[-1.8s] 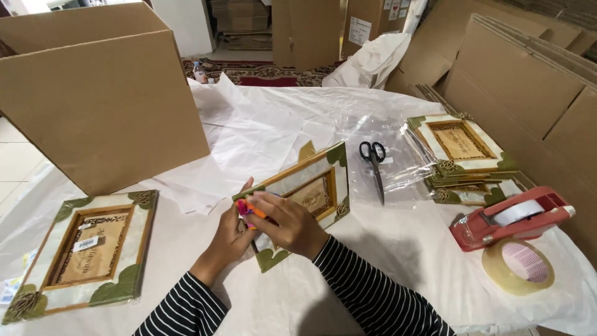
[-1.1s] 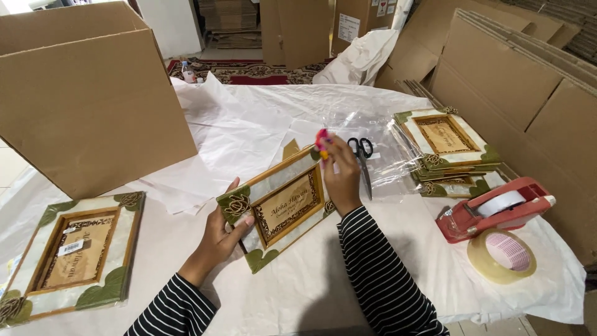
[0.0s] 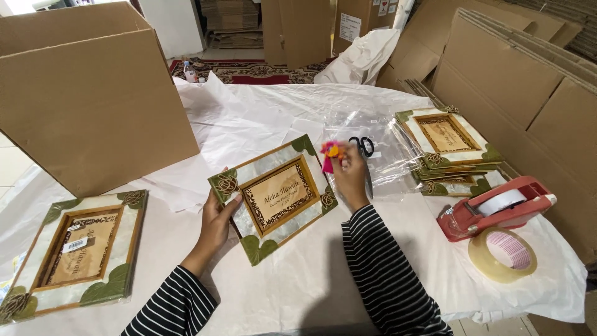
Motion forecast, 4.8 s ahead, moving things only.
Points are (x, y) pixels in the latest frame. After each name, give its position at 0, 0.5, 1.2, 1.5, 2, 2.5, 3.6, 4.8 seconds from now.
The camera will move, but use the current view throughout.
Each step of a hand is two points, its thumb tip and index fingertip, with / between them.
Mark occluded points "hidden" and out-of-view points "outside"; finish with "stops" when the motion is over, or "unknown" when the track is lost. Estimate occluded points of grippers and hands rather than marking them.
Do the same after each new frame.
green and white picture frame: (279, 196) (277, 193) (278, 195) (278, 196) (279, 194) (277, 194) (293, 197) (290, 200)
pink and orange cloth: (331, 154) (243, 261) (247, 223) (250, 233) (273, 245) (318, 193) (273, 197) (254, 225)
left hand: (240, 197)/(232, 176) (238, 195)/(233, 179) (237, 198)/(239, 188) (250, 204)/(231, 174) (251, 202)/(229, 170) (257, 208)/(228, 168) (271, 236)/(251, 186) (268, 247)/(242, 182)
right hand: (333, 157)/(335, 145) (250, 259)/(247, 261) (260, 227)/(249, 227) (261, 237)/(256, 241) (279, 245)/(275, 240) (316, 202)/(316, 192) (279, 213)/(269, 205) (260, 242)/(260, 242)

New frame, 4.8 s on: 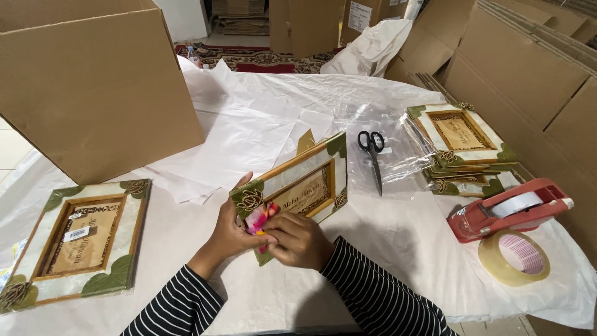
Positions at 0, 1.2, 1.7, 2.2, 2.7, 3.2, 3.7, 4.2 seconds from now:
green and white picture frame: (298, 195) (282, 190) (284, 190) (292, 196) (296, 201) stops
pink and orange cloth: (260, 219) (314, 209) (280, 243) (331, 172) (337, 177) (341, 169) (279, 198) (322, 168)
left hand: (274, 243)/(248, 175) (261, 193)/(232, 162) (260, 195)/(233, 167) (267, 208)/(241, 166) (271, 222)/(253, 176) (274, 226)/(260, 178) (277, 246)/(258, 186) (276, 240)/(257, 184)
right hand: (266, 237)/(265, 237) (317, 214)/(315, 201) (284, 244)/(277, 236) (338, 173)/(336, 165) (339, 175)/(342, 170) (346, 171)/(344, 167) (286, 218)/(273, 206) (320, 181)/(319, 167)

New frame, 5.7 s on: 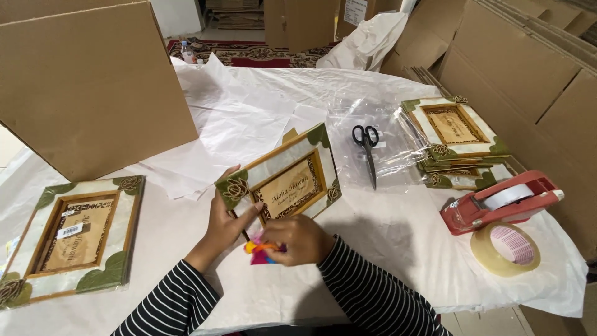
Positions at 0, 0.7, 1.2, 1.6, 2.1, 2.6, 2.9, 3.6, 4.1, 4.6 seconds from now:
green and white picture frame: (285, 189) (277, 186) (279, 187) (280, 195) (277, 194) (290, 198) (288, 197) (282, 194) (274, 191) (267, 192)
pink and orange cloth: (260, 249) (308, 207) (277, 233) (318, 167) (322, 185) (279, 190) (270, 189) (253, 199) (234, 223) (255, 205)
left hand: (260, 207)/(236, 166) (253, 197)/(232, 172) (254, 197)/(229, 163) (255, 208)/(237, 168) (251, 205)/(230, 164) (263, 227)/(251, 189) (263, 223)/(247, 182) (266, 226)/(240, 175) (241, 197)/(228, 167) (231, 181)/(222, 176)
right hand: (266, 246)/(264, 245) (315, 209)/(309, 197) (276, 239)/(274, 234) (327, 166)/(327, 161) (326, 183)/(330, 180) (283, 210)/(277, 200) (264, 227)/(261, 200) (254, 249)/(249, 204) (245, 269)/(233, 230) (256, 238)/(251, 204)

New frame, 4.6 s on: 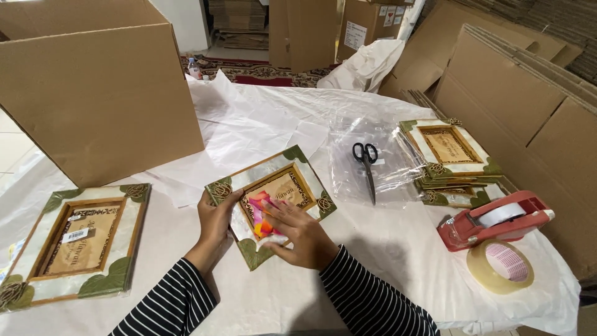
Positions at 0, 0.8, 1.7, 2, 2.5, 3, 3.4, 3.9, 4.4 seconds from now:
green and white picture frame: (273, 203) (268, 200) (279, 205) (277, 208) (275, 206) (287, 207) (283, 211) (279, 203) (269, 197)
pink and orange cloth: (263, 214) (284, 209) (314, 173) (317, 169) (310, 175) (283, 193) (303, 175) (250, 225) (242, 236)
left hand: (240, 190)/(230, 186) (239, 187)/(223, 187) (252, 205)/(233, 181) (255, 208)/(236, 185) (254, 206)/(235, 183) (268, 231)/(253, 198) (267, 236)/(249, 198) (239, 220)/(242, 185) (238, 187)/(223, 182)
right hand: (262, 246)/(260, 212) (268, 264)/(277, 207) (287, 206)/(315, 168) (290, 201)/(317, 164) (284, 206)/(311, 170) (265, 251)/(276, 200) (283, 215)/(303, 174) (248, 280)/(245, 238) (252, 288)/(241, 242)

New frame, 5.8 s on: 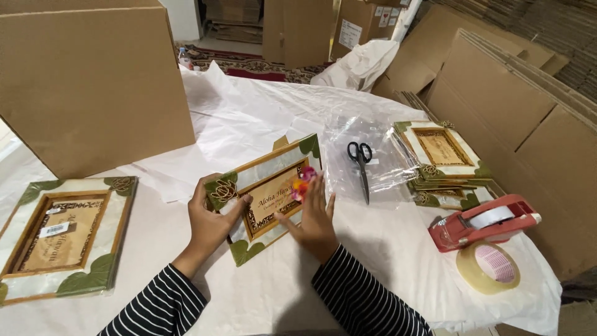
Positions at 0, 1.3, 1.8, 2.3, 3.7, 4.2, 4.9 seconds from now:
green and white picture frame: (274, 197) (286, 205) (284, 202) (282, 204) (265, 196) (268, 195) (273, 199)
pink and orange cloth: (303, 183) (326, 177) (277, 197) (331, 165) (308, 178) (309, 172) (297, 209)
left hand: (249, 198)/(226, 176) (263, 220)/(250, 203) (259, 217)/(248, 202) (258, 216)/(247, 200) (221, 183)/(221, 180) (212, 184)/(222, 183) (222, 191)/(231, 174)
right hand: (273, 214)/(311, 176) (324, 185)/(327, 178) (257, 235)/(271, 201) (303, 191)/(335, 159) (286, 208)/(311, 177) (294, 193)/(311, 164) (288, 213)/(286, 205)

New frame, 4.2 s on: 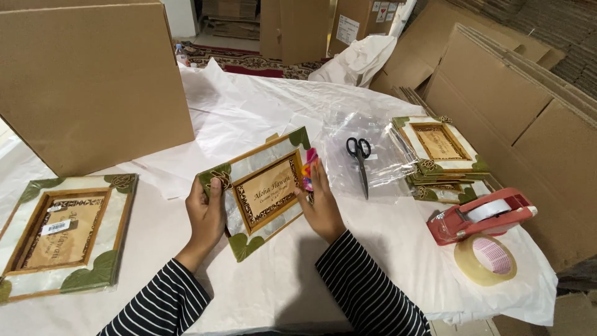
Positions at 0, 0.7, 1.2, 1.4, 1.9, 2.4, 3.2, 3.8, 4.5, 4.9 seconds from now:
green and white picture frame: (268, 191) (273, 195) (274, 192) (273, 190) (271, 187) (275, 188) (273, 189) (280, 192) (285, 192) (281, 197)
pink and orange cloth: (309, 168) (297, 204) (232, 217) (234, 208) (240, 234) (252, 241) (305, 194) (317, 162) (262, 200) (302, 166)
left hand: (213, 181)/(222, 179) (222, 187)/(231, 170) (222, 195)/(234, 171) (217, 194)/(232, 169) (247, 194)/(230, 170) (250, 197)/(229, 165) (246, 196)/(227, 164) (256, 203)/(237, 171) (259, 216)/(247, 186) (259, 209)/(243, 179)
right hand: (294, 189)/(311, 159) (288, 209)/(286, 200) (237, 245)/(234, 219) (231, 240)/(234, 206) (255, 257)/(234, 235) (257, 245)/(257, 243) (311, 202)/(311, 198) (315, 176)/(321, 160) (260, 232)/(262, 204) (286, 198)/(304, 164)

